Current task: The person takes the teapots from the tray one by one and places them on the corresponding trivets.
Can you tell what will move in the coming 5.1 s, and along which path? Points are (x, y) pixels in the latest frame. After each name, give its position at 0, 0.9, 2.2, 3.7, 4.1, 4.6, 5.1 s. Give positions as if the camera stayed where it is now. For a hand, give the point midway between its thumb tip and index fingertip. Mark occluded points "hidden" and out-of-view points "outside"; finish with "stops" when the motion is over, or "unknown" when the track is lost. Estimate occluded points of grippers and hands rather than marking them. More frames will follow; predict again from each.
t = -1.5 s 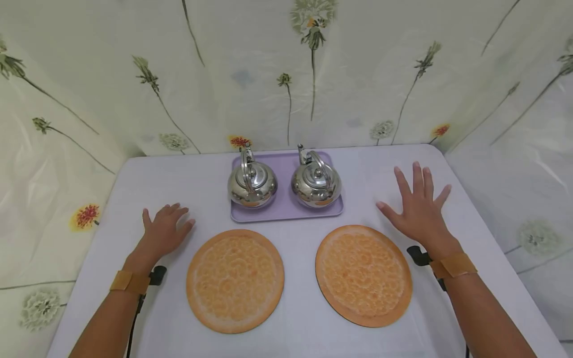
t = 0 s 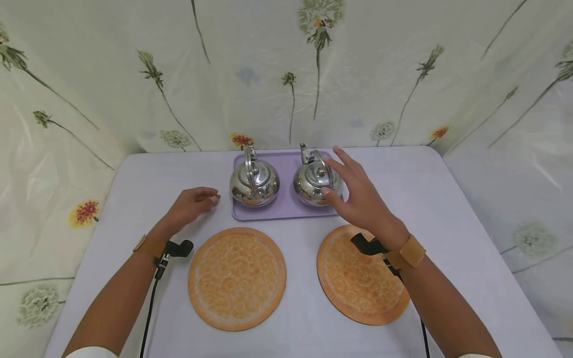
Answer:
shiny steel teapot: (254, 183) (254, 183) (252, 183) (256, 188) (252, 195) (253, 213) (251, 226)
left hand: (231, 196) (243, 199) stops
right hand: (334, 176) (281, 179) (265, 182) (269, 186) (268, 196) (267, 216) (264, 233)

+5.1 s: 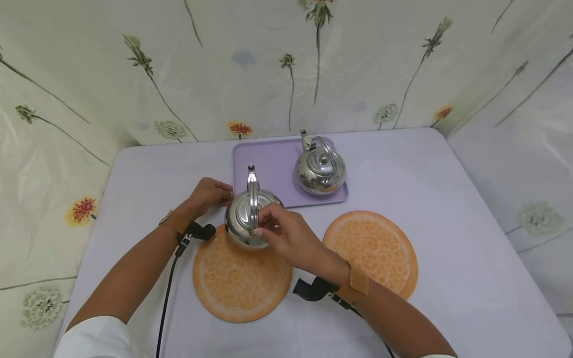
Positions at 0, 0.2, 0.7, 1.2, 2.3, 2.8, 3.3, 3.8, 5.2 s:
shiny steel teapot: (253, 219) (254, 223) (250, 240) (248, 255) (242, 267) stops
right hand: (268, 226) (268, 231) (263, 249) (258, 268) (253, 286) (261, 273) (274, 250) (291, 219) (350, 148)

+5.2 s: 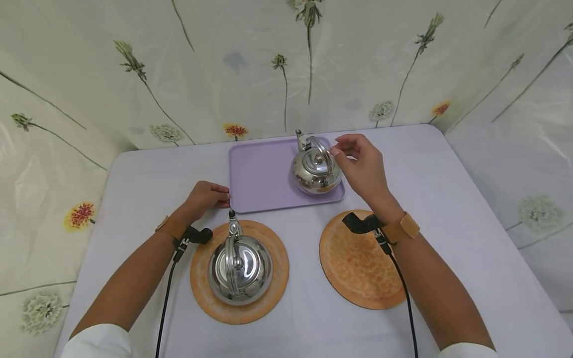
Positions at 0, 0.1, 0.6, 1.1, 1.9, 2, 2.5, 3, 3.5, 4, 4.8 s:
shiny steel teapot: (317, 170) (317, 170) (317, 170) (317, 171) (317, 172) (318, 172) (324, 173) (323, 171) (328, 178) (336, 186) (357, 217)
right hand: (344, 147) (344, 146) (336, 150) (334, 154) (333, 156) (333, 157) (340, 154) (340, 154) (345, 164) (356, 179) (382, 215)

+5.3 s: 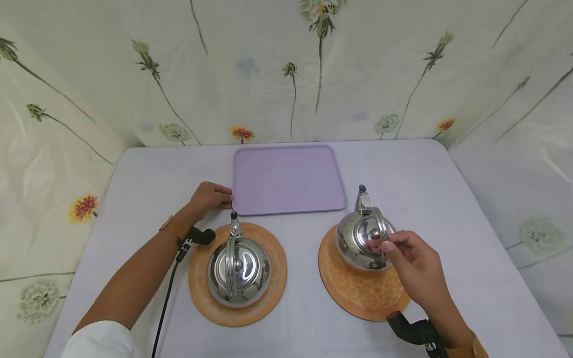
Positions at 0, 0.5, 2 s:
shiny steel teapot: (366, 240) (369, 248) (376, 257)
right hand: (392, 242) (393, 253) (401, 261)

